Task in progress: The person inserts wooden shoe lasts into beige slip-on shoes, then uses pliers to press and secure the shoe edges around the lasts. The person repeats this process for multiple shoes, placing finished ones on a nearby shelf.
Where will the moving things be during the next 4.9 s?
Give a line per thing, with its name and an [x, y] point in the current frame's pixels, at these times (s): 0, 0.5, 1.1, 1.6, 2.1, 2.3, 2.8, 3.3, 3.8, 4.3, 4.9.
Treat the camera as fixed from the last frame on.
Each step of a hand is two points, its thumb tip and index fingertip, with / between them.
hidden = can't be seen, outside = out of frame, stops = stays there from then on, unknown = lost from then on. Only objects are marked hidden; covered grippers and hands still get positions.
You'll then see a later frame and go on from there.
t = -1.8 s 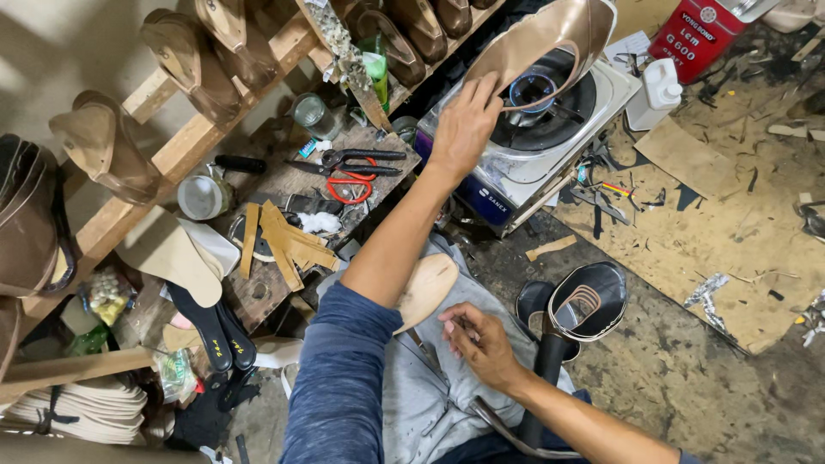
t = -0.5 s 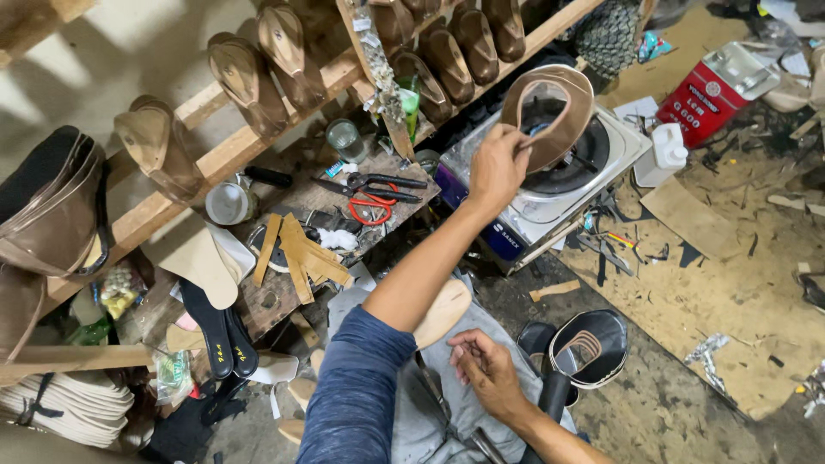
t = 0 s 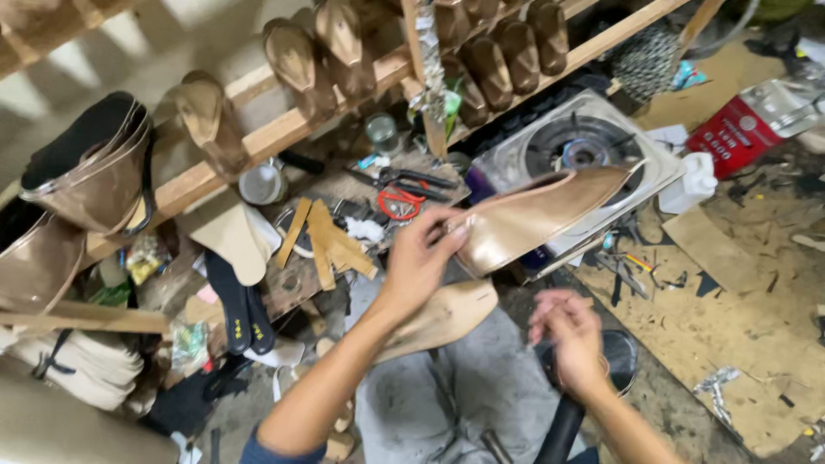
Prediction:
bronze shoe upper: [541, 217] [360, 317] [424, 321] [428, 311] [386, 327] stops
nested stack of bronze shoe uppers: [614, 361] [596, 356] [605, 351] [587, 231] [420, 241] [400, 247] [408, 240] [413, 237] [487, 235] [484, 240] [513, 237]
left hand: [463, 232]/[467, 218] [289, 411]/[283, 405] [348, 383]/[339, 371] [428, 362]/[417, 325] [394, 347]/[365, 320] [378, 344]/[351, 321] [383, 342]/[359, 323] [395, 350]/[367, 333] [432, 361]/[414, 336] [429, 353]/[412, 327] [447, 344]/[432, 314]
right hand: [547, 308]/[541, 299] [558, 351]/[560, 347] [590, 349]/[596, 348] [536, 334]/[543, 324] [439, 318]/[416, 299] [444, 300]/[410, 296] [447, 295]/[417, 282] [457, 280]/[424, 280] [535, 309]/[482, 268] [531, 302]/[480, 260] [555, 299]/[497, 260]

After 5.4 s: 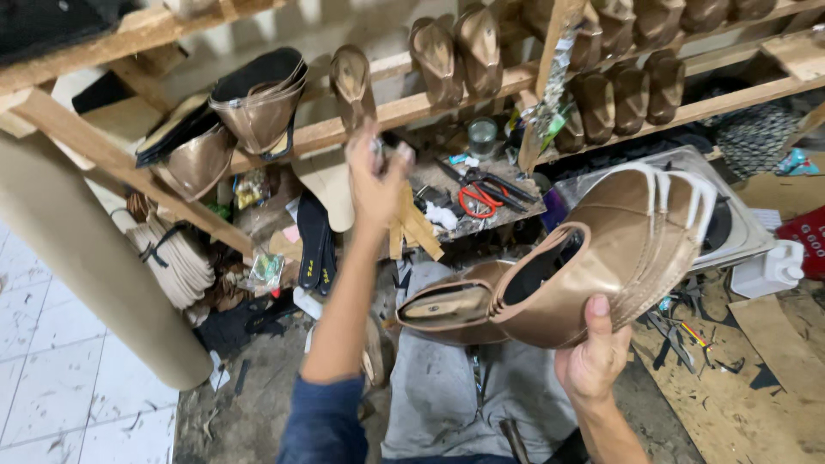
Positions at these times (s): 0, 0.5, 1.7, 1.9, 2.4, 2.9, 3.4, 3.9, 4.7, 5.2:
nested stack of bronze shoe uppers: [603, 260] [607, 259] [585, 273] [578, 275] [585, 280] [589, 272] [562, 252] [543, 247] [559, 253] [586, 258]
bronze shoe on a wooden last: [353, 88] [378, 73] [400, 81] stops
left hand: [408, 150]/[370, 118] [405, 84]/[358, 64] [511, 309]/[518, 290] [509, 327]/[509, 308] [509, 326]/[513, 308] [514, 329]/[516, 304] [498, 327]/[497, 298] [487, 331]/[486, 308] [449, 285]/[453, 257] [396, 4]/[376, 4]
right hand: [597, 304]/[594, 275] [598, 302]/[592, 277] [567, 308]/[557, 285] [572, 314]/[551, 291] [598, 328]/[565, 294] [598, 324]/[570, 291] [522, 313]/[525, 296] [513, 316]/[510, 304] [525, 318]/[523, 306] [542, 321]/[542, 305]

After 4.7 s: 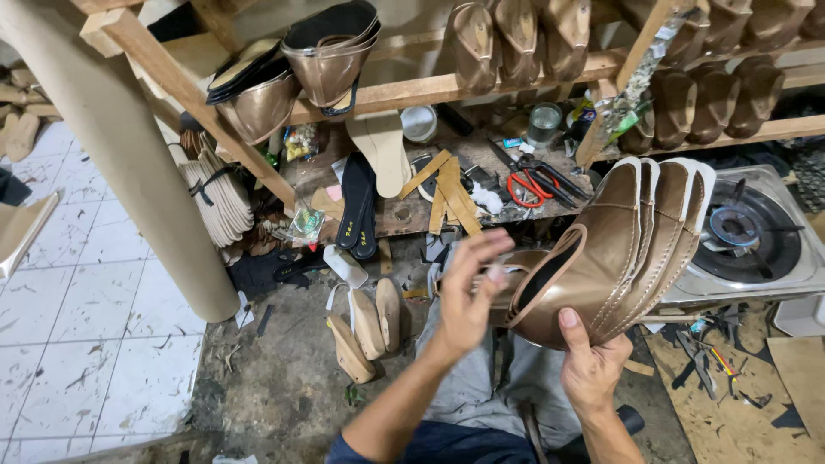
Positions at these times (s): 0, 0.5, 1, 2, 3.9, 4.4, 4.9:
nested stack of bronze shoe uppers: [616, 255] [645, 265] [659, 275] [662, 223] [680, 428] [669, 438] [680, 436]
left hand: [502, 268]/[509, 241] outside [473, 38]/outside [492, 135]/[489, 115] [453, 156]/[419, 127] unknown
right hand: [568, 314]/[566, 302] [585, 320]/[587, 304] [602, 325]/[603, 312] [589, 296]/[594, 286] [673, 403]/[680, 401] [656, 421]/[669, 419] [655, 429]/[691, 426]

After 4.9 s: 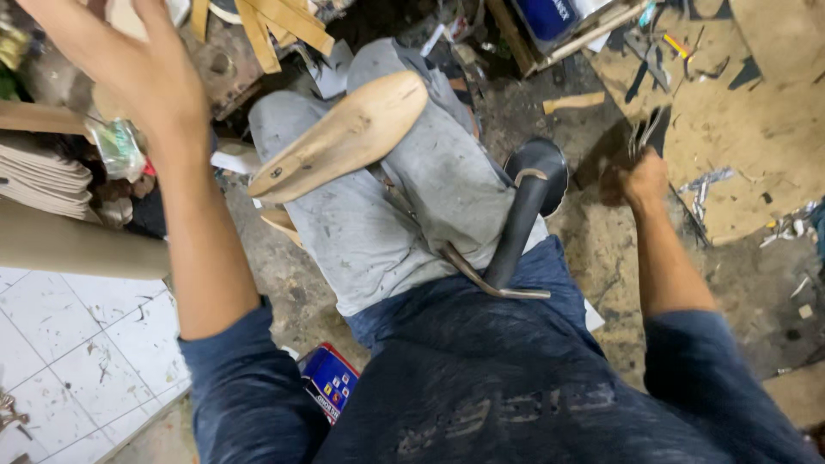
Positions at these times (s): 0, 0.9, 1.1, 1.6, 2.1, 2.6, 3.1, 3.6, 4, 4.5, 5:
nested stack of bronze shoe uppers: [634, 157] [615, 153] [615, 147] [551, 155] [564, 151] [685, 101] [654, 167] outside [155, 60] [189, 59] [223, 39]
bronze shoe upper: [536, 173] [536, 173] [536, 173] [564, 165] [605, 154] [678, 134] outside [473, 300] [448, 295] stops
black insoles with yellow marks: [155, 93] [155, 93] [155, 93] [155, 93] [155, 93] [155, 93] [155, 93] [155, 93] [155, 93] [151, 84] [115, 86]
left hand: [161, 18]/outside [268, 100]/[267, 82] [271, 96]/[272, 80] [281, 96]/[282, 79] [270, 102]/[269, 77] [577, 170]/[563, 137] [263, 146]/[232, 140] [386, 285]/[394, 248] [260, 220]/[251, 148] [165, 135]/[174, 142] [150, 123]/[148, 115]
right hand: [609, 163]/[644, 142] [591, 191]/[598, 181] [591, 189]/[590, 180] [540, 204]/[537, 196] [560, 186]/[567, 175] [632, 204]/[667, 144] [697, 138]/[708, 135] [627, 86]/[653, 46] [333, 212]/[293, 198] [322, 185]/[294, 161] [344, 176]/[318, 148]

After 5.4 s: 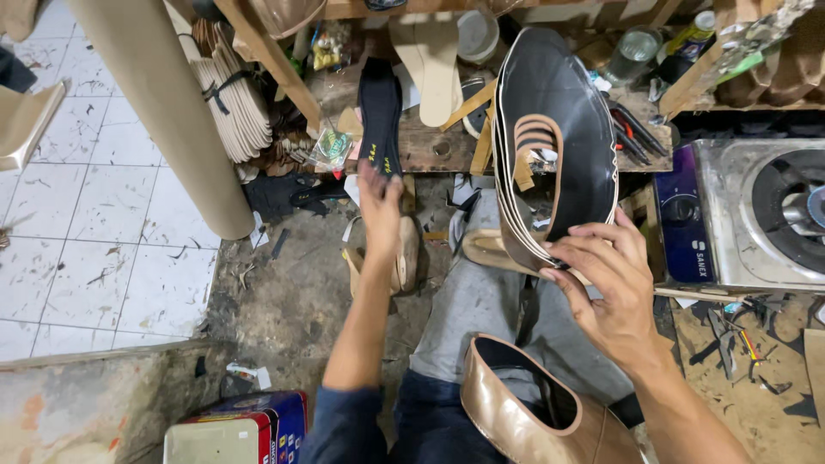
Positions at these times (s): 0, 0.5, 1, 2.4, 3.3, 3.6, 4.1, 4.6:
nested stack of bronze shoe uppers: [554, 148] [511, 108] [409, 44] [567, 172] [696, 177] [695, 180] [665, 189] [648, 191]
left hand: [397, 176]/[363, 154] [502, 243]/[475, 218] [419, 169]/[368, 142] [526, 209]/[530, 168] [542, 247]/[528, 193] [563, 252]/[555, 219] [544, 240]/[540, 208] [532, 236]/[526, 202]
right hand: [544, 270]/[549, 249] [486, 274]/[485, 247] [567, 365]/[565, 336] [554, 270]/[614, 194] [674, 259]/[652, 234] [691, 252]/[653, 205] [672, 246]/[632, 219] [651, 255]/[616, 227]

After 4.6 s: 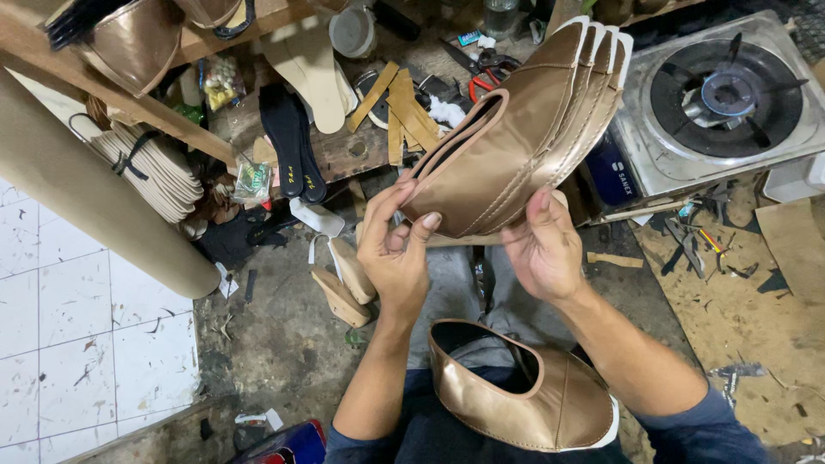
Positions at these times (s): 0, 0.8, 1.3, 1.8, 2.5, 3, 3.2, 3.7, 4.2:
nested stack of bronze shoe uppers: [518, 139] [356, 129] [106, 37] hidden hidden hidden hidden hidden hidden
bronze shoe upper: [522, 392] [522, 392] [522, 392] [522, 392] [507, 346] [502, 273] [476, 192] [542, 153] [554, 163]
left hand: [432, 213]/[412, 184] [347, 246]/[329, 206] [57, 57]/[54, 19] [91, 28]/[105, 11] [437, 284]/[458, 271] [431, 242]/[423, 182] [403, 204]/[369, 161] [426, 220]/[416, 185] [432, 243]/[453, 230]
right hand: [543, 197]/[506, 181] [494, 252]/[489, 193] [535, 232]/[523, 207] [525, 349]/[503, 308] [542, 310]/[490, 274] [514, 228]/[480, 196] [615, 116]/[562, 117] [657, 115]/[631, 100] [683, 128]/[664, 119]

